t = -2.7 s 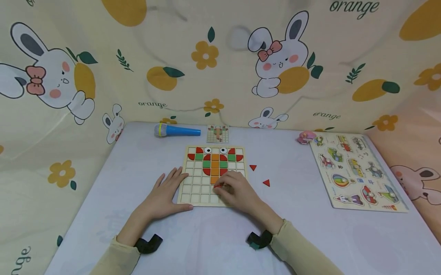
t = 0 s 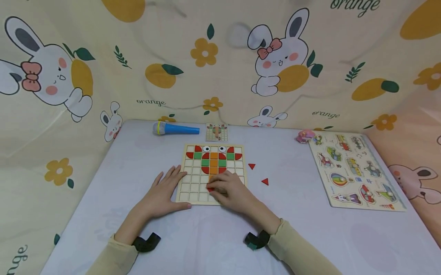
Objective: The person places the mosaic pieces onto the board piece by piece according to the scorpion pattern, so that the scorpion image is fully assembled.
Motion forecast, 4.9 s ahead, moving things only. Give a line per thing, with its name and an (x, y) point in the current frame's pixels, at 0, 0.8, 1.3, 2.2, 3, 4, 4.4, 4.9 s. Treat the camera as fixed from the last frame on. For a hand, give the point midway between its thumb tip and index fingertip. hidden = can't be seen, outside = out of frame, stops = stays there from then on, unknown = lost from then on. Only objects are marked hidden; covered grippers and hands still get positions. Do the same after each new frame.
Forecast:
right hand: (212, 191) (215, 191) (206, 189) (207, 190) (215, 181) (215, 189) stops

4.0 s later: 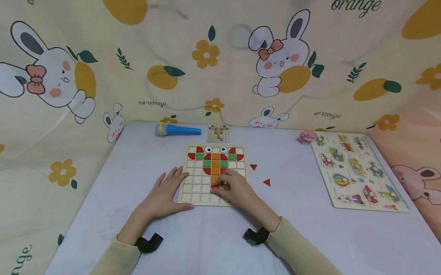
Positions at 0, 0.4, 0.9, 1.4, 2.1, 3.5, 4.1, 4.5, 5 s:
red triangle mosaic piece: (254, 167) (254, 167) (254, 167) (254, 167) (254, 166) (224, 188) stops
right hand: (217, 190) (217, 187) (219, 189) (261, 166) (256, 168) (226, 192) (227, 189) (228, 188) (237, 175)

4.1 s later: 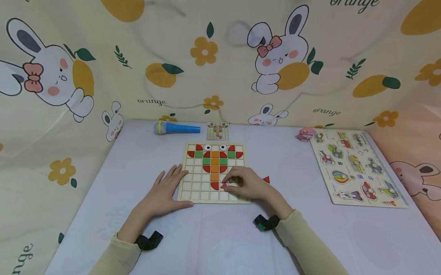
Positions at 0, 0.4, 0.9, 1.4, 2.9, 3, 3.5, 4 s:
red triangle mosaic piece: (267, 180) (267, 180) (267, 180) (267, 180) (225, 193) stops
right hand: (227, 187) (228, 185) (237, 172) (272, 182) (228, 195) stops

